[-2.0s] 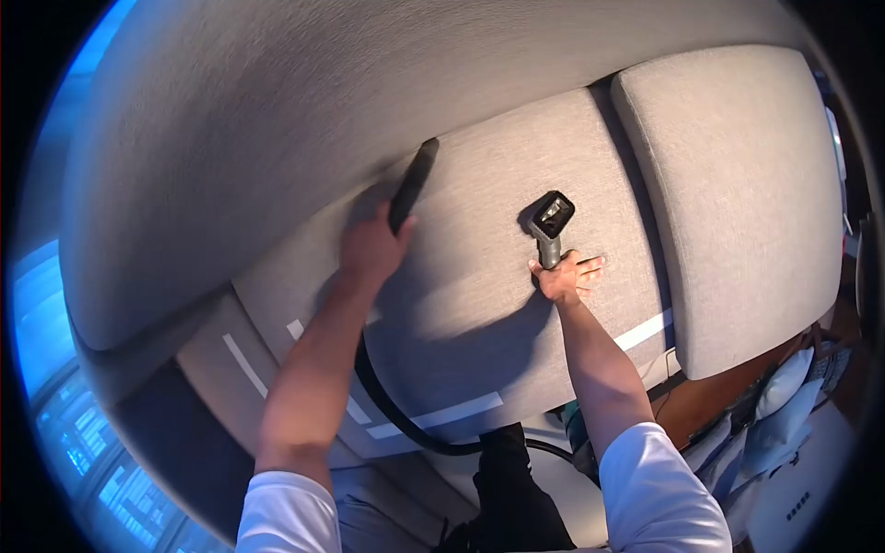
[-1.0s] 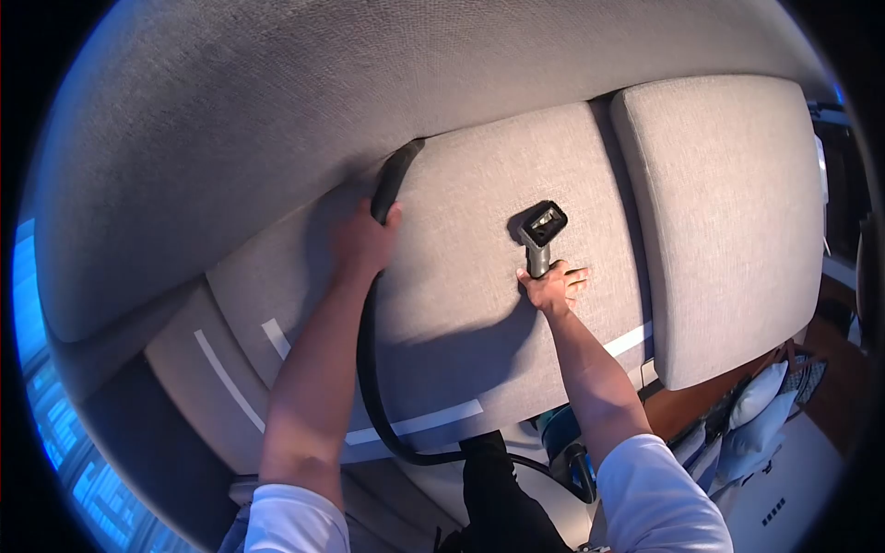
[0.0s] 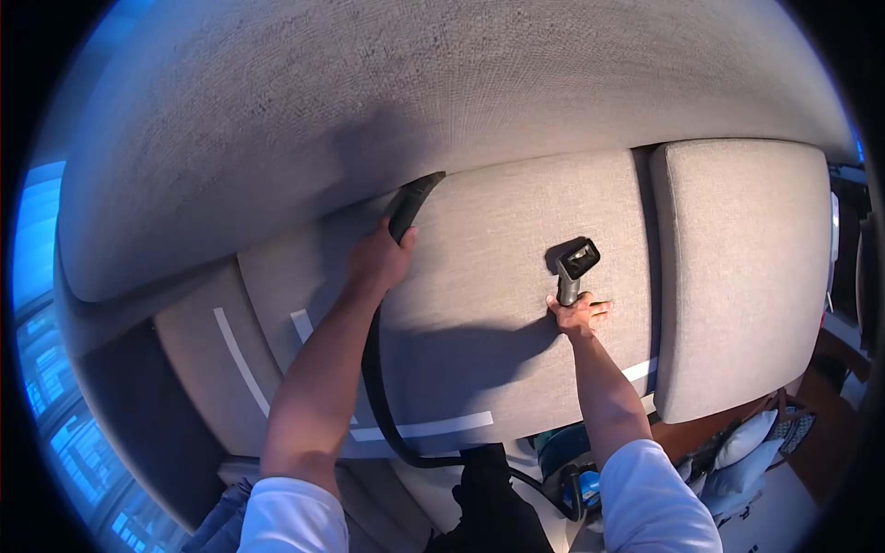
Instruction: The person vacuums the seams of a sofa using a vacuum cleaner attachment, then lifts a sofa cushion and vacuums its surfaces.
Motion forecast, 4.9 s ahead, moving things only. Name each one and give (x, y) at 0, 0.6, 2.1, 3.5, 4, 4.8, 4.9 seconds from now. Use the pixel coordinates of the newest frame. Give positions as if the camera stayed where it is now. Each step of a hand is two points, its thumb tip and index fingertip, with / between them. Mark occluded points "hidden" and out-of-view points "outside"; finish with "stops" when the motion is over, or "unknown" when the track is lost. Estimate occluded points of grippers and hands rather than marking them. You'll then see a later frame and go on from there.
black vacuum hose with curved handle: (402, 221) (362, 243) (303, 265) (240, 288) (240, 316) (242, 310) (243, 309)
left hand: (412, 233)/(388, 227) (374, 254)/(352, 254) (313, 269)/(305, 276) (248, 291)/(244, 298) (245, 318)/(240, 318) stops
right hand: (546, 300)/(586, 296) (545, 303)/(601, 309) (416, 191)/(449, 180) (292, 248)/(302, 222) (276, 241)/(297, 227) stops

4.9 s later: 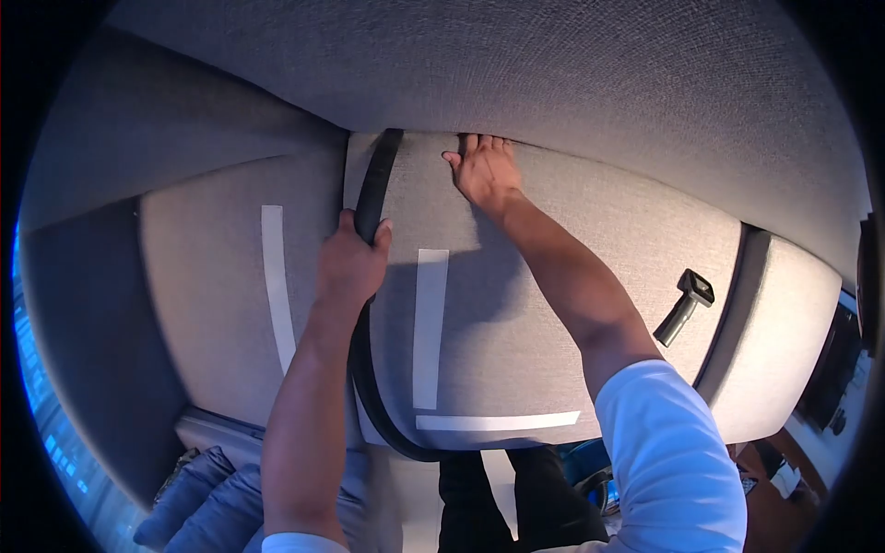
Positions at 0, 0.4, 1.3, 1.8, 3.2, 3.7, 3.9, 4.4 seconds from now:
black vacuum hose with curved handle: (368, 216) (363, 220) (364, 219) (364, 219) (380, 208) (341, 211) (344, 209) (339, 217)
left hand: (386, 225)/(356, 227) (380, 226)/(354, 228) (382, 231)/(355, 230) (383, 229)/(355, 226) (395, 223)/(363, 216) (357, 220)/(334, 226) (359, 220)/(336, 224) (355, 222)/(332, 232)
right hand: (448, 149)/(474, 132) (444, 149)/(477, 132) (450, 160)/(479, 142) (463, 149)/(473, 142) (438, 161)/(437, 134) (397, 149)/(409, 135) (386, 155)/(405, 132) (388, 151)/(404, 139)

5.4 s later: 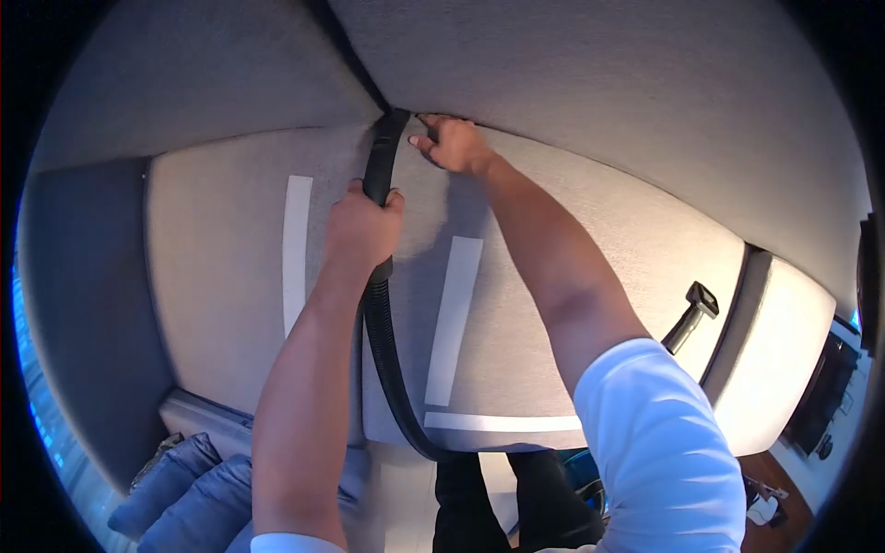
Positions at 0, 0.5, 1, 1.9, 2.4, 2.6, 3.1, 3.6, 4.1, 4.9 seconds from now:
black vacuum hose with curved handle: (378, 182) (424, 166) (478, 175) (670, 258) (706, 251) (724, 262) (722, 252) (593, 211) (541, 252) (397, 395)
left hand: (397, 193)/(372, 197) (437, 181)/(402, 171) (494, 196)/(456, 184) (677, 273)/(657, 252) (710, 271)/(695, 251) (726, 277)/(715, 257) (716, 269)/(706, 247) (602, 227)/(576, 211) (553, 273)/(517, 259) (416, 407)/(386, 388)
right hand: (418, 136)/(424, 114) (475, 139)/(479, 117) (558, 160)/(568, 145) (681, 210)/(684, 207) (687, 221)/(686, 204) (715, 234)/(720, 217) (703, 227)/(711, 214) (613, 191)/(633, 174) (562, 220)/(580, 183) (434, 395)/(448, 344)

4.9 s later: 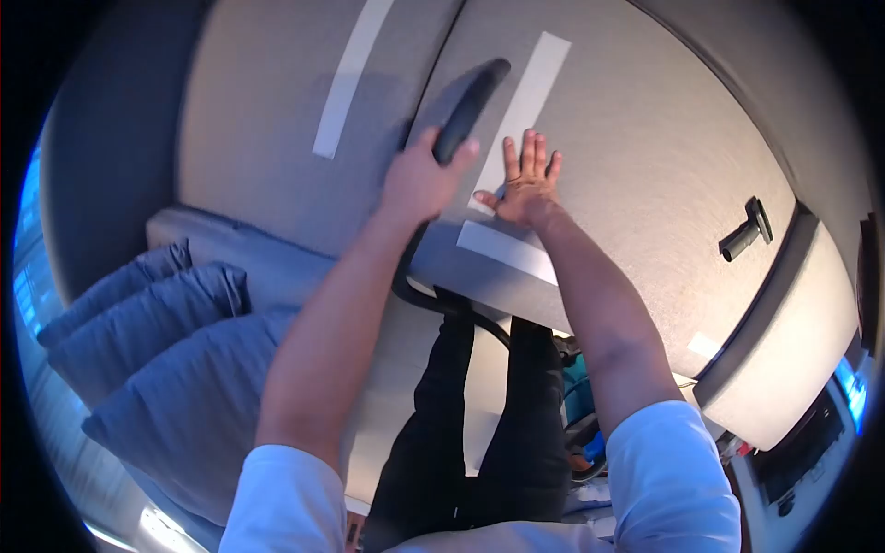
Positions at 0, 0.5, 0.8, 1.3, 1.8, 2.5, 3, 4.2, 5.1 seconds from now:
black vacuum hose with curved handle: (452, 135) (381, 188) (411, 80) (429, 40) outside (431, 31) (363, 302) (639, 390) (632, 377)
left hand: (475, 145)/(437, 135) (397, 187)/(380, 187) (433, 81)/(404, 88) (451, 41)/(414, 37) outside outside (382, 303)/(361, 303) (637, 405)/(636, 370) (635, 393)/(633, 360)

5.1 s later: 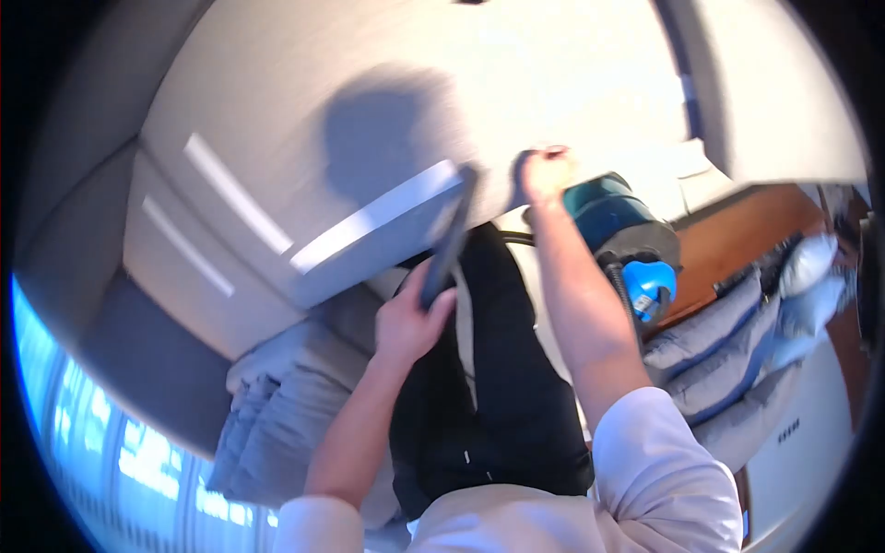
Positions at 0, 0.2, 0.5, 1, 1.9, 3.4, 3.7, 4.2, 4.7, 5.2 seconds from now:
black vacuum hose with curved handle: (437, 276) (472, 254) (304, 339) (272, 314) (348, 343) (375, 542) outside (418, 395) (412, 331) (404, 309)
gray and black vacuum brush attachment: outside outside outside outside outside (309, 541) outside (364, 399) (356, 341) (362, 321)
left hand: (455, 290)/(431, 254) (478, 271)/(461, 240) (312, 341)/(307, 336) (273, 318)/(270, 308) (351, 345)/(359, 346) (388, 543)/(382, 539) outside (413, 398)/(420, 389) (407, 338)/(415, 325) (401, 310)/(405, 303)
right hand: (551, 143)/(547, 150) (543, 125)/(533, 129) (479, 142)/(537, 142) (344, 232)/(368, 198) outside (325, 529)/(324, 527) outside (352, 335)/(346, 295) unknown

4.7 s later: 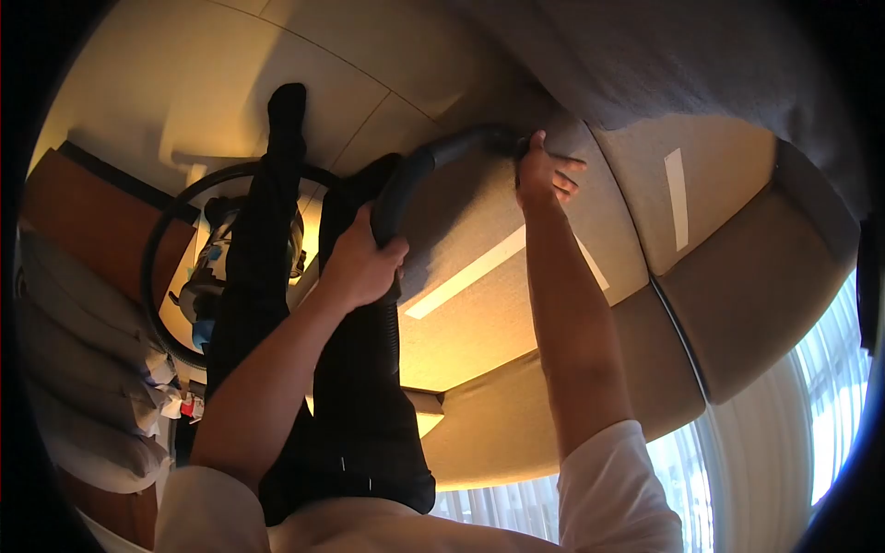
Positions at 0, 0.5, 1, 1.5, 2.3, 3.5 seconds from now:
black vacuum hose with curved handle: (390, 210) (404, 159) (339, 216) (414, 221) (396, 192) hidden
gray and black vacuum brush attachment: (503, 140) (485, 120) (392, 180) (529, 138) (459, 136) hidden
left hand: (402, 238)/(389, 219) (414, 186)/(410, 186) (350, 230)/(352, 239) (421, 254)/(408, 235) (414, 218)/(414, 224) unknown

